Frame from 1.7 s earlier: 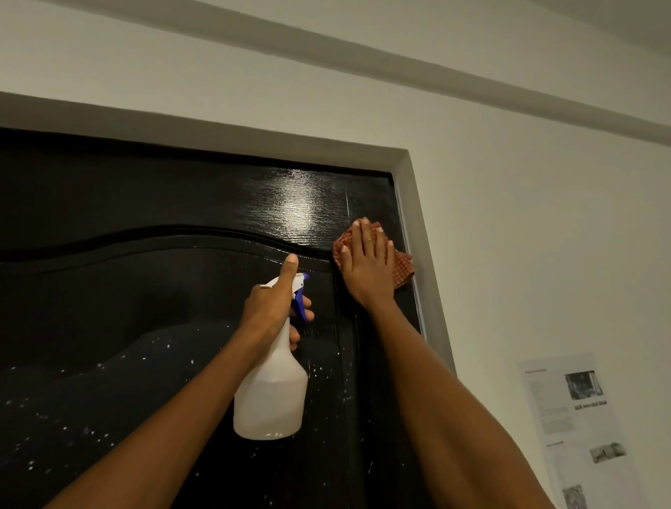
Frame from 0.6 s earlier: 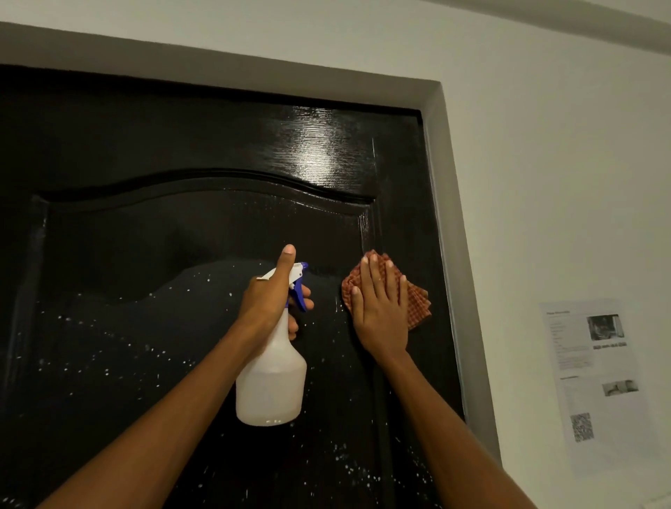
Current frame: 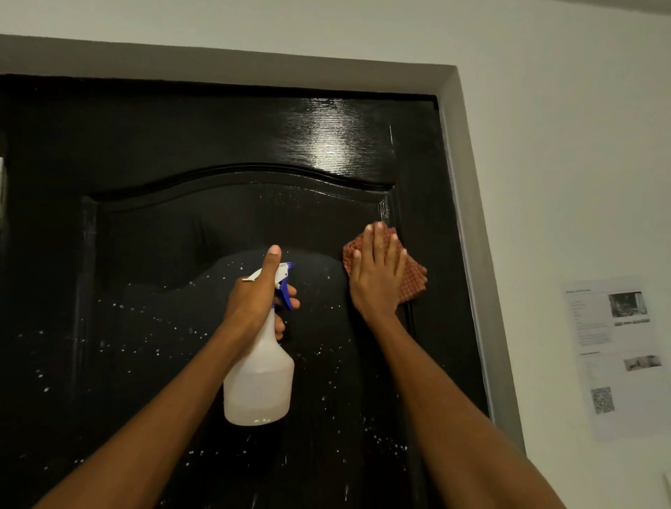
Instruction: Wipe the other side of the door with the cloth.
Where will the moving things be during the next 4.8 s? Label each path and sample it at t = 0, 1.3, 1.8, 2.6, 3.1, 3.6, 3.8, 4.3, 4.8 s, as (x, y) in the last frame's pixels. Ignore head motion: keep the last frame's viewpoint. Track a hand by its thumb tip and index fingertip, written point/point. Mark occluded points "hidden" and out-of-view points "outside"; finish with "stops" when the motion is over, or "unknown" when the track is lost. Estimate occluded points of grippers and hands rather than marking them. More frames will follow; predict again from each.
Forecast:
white spray bottle with blue trigger: (261, 359) (165, 380) (143, 387) (70, 424) (43, 432) (6, 437) (28, 434) (56, 404) outside
red checked cloth: (384, 265) (283, 324) (298, 278) (319, 311) (285, 298) (173, 344) (269, 313) (262, 328) (139, 256)
left hand: (275, 248)/(294, 290) (179, 266)/(207, 308) (153, 266)/(183, 311) (79, 298)/(118, 334) (51, 302)/(93, 343) (14, 303)/(62, 341) (47, 300)/(87, 340) (64, 284)/(99, 328) outside/(31, 352)
right hand: (361, 253)/(376, 228) (276, 337)/(270, 298) (267, 265)/(296, 241) (298, 290)/(332, 274) (254, 289)/(282, 262) (155, 372)/(137, 338) (239, 318)/(255, 279) (221, 327)/(252, 294) (104, 270)/(105, 232)

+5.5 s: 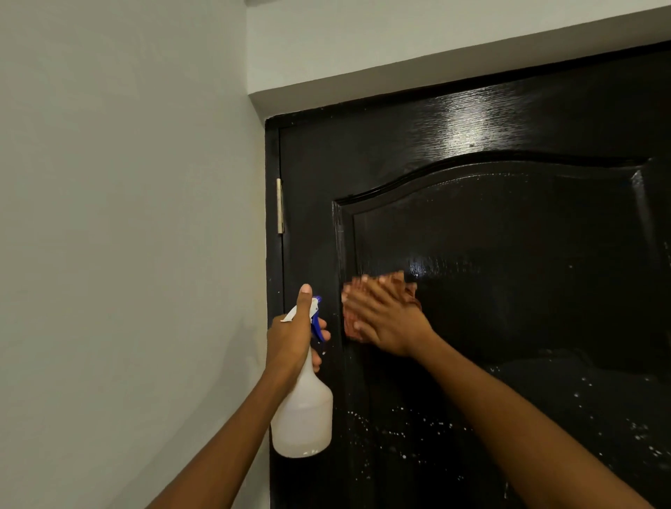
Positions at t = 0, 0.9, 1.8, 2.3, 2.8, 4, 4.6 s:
white spray bottle with blue trigger: (304, 389) (260, 383) (264, 446) (259, 483) (248, 481) outside outside
red checked cloth: (377, 305) (312, 265) (335, 287) (319, 430) (297, 260) (376, 347) (385, 411)
left hand: (303, 291)/(321, 324) (246, 285)/(268, 318) (260, 341)/(281, 374) (250, 369)/(273, 402) (241, 367)/(266, 397) (293, 401)/(314, 436) (290, 433)/(311, 468)
right hand: (356, 313)/(347, 282) (285, 277)/(285, 244) (312, 301)/(307, 268) (303, 461)/(286, 425) (275, 272)/(275, 242) (351, 375)/(353, 335) (362, 416)/(356, 378)

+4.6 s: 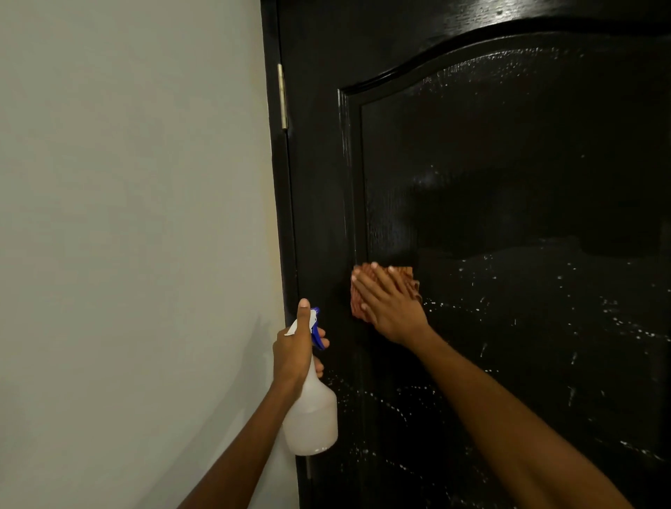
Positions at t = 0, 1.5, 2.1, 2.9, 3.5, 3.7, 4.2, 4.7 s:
white spray bottle with blue trigger: (310, 391) (350, 366) (387, 360) (397, 318) (374, 316) (360, 313) (368, 349) (443, 348)
red checked cloth: (384, 293) (413, 335) (529, 276) (453, 320) (561, 227) (526, 243) (452, 330) (646, 224)
left hand: (302, 303)/(320, 332) (351, 284)/(364, 313) (395, 274)/(407, 312) (409, 233)/(419, 271) (384, 231)/(397, 266) (367, 227)/(384, 263) (378, 260)/(394, 298) (450, 254)/(462, 294)
right hand: (363, 297)/(359, 267) (404, 357)/(386, 330) (497, 274)/(524, 245) (425, 331)/(432, 297) (530, 217)/(569, 193) (501, 225)/(541, 208) (442, 339)/(431, 306) (610, 217)/(646, 188)

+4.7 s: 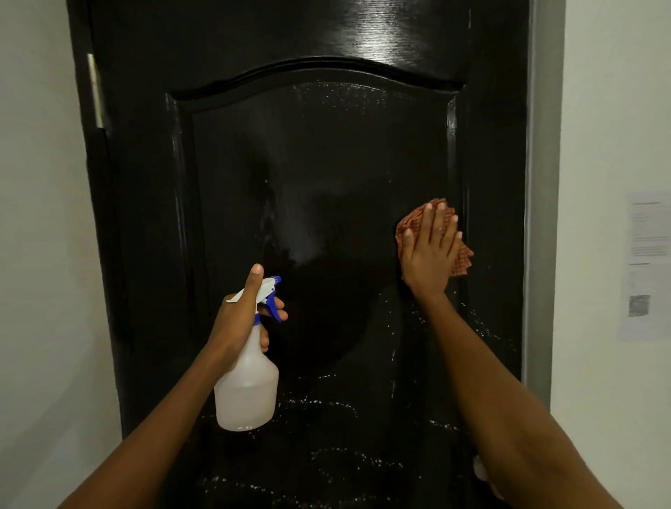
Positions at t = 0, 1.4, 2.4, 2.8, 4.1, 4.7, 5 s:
white spray bottle with blue trigger: (250, 365) (410, 379) (438, 367) (447, 381) (417, 436) stops
red checked cloth: (433, 239) (467, 281) (504, 233) (491, 360) (483, 376) (467, 414) (461, 329)
left hand: (257, 270)/(279, 307) (414, 281)/(420, 320) (445, 278)/(449, 316) (447, 293)/(454, 329) (416, 342)/(426, 378) (411, 347)/(422, 382) (409, 345)/(421, 379)
right hand: (409, 233)/(433, 210) (442, 291)/(452, 258) (489, 227)/(513, 206) (470, 362)/(484, 333) (454, 338)/(480, 329) (439, 418)/(453, 384) (431, 331)/(451, 302)

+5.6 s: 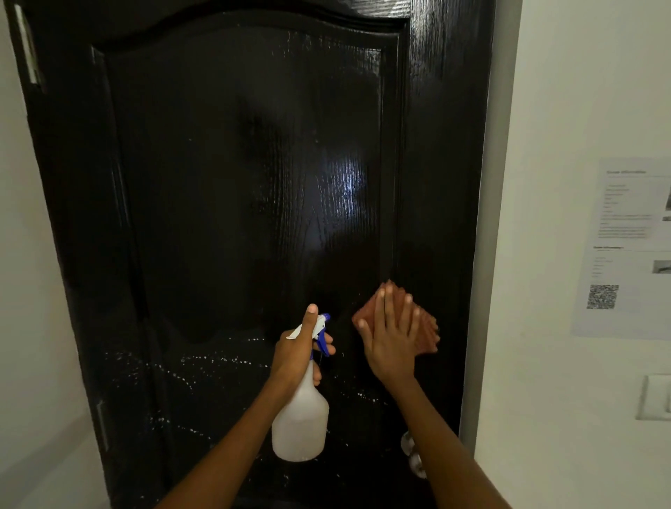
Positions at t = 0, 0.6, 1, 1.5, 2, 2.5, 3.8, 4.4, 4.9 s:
white spray bottle with blue trigger: (302, 399) (301, 401) (304, 424) (289, 421) (244, 449) (243, 451) (144, 432) (123, 452) (127, 477)
red checked cloth: (394, 320) (374, 324) (412, 328) (406, 300) (335, 408) (347, 336) (279, 332) (216, 395) (304, 418)
left hand: (311, 309)/(329, 346) (308, 309)/(328, 344) (314, 331)/(332, 365) (295, 328)/(316, 364) (251, 355)/(272, 386) (241, 363)/(261, 389) (159, 364)/(175, 377) (135, 377)/(157, 395) (145, 400)/(165, 425)
right hand: (364, 320)/(387, 290) (354, 343)/(346, 310) (386, 336)/(397, 304) (379, 300)/(391, 269) (339, 436)/(304, 409) (317, 348)/(322, 315) (256, 338)/(272, 307) (217, 421)/(186, 392) (292, 393)/(326, 395)

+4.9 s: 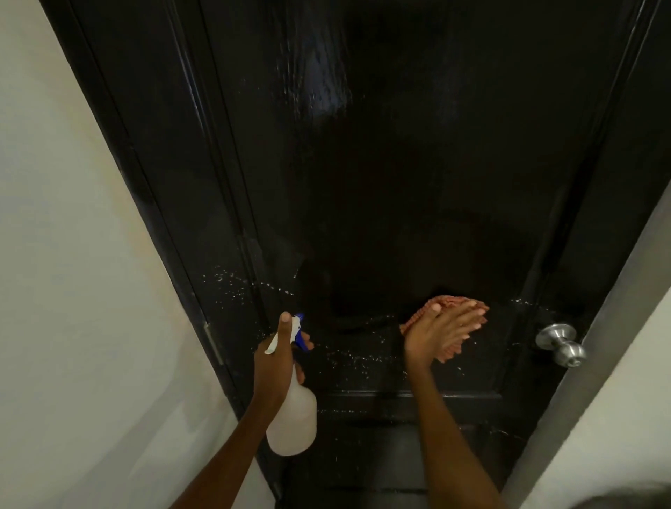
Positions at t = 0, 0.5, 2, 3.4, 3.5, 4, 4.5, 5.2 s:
white spray bottle with blue trigger: (291, 395) (256, 383) (204, 378) (158, 376) (151, 363) (147, 380) (156, 394) (201, 431)
red checked cloth: (443, 323) (321, 290) (282, 268) (218, 254) (190, 204) (204, 276) (210, 236) (260, 344)
left hand: (283, 321)/(305, 342) (245, 307)/(268, 324) (178, 306)/(210, 317) (111, 294)/(156, 307) (102, 280)/(152, 295) (113, 303)/(157, 316) (123, 313)/(167, 333) (178, 359)/(207, 375)
right hand: (429, 300)/(460, 299) (313, 311)/(292, 278) (280, 301)/(255, 267) (215, 271)/(176, 243) (183, 229)/(144, 193) (207, 305)/(173, 276) (199, 261)/(176, 227) (266, 359)/(233, 341)

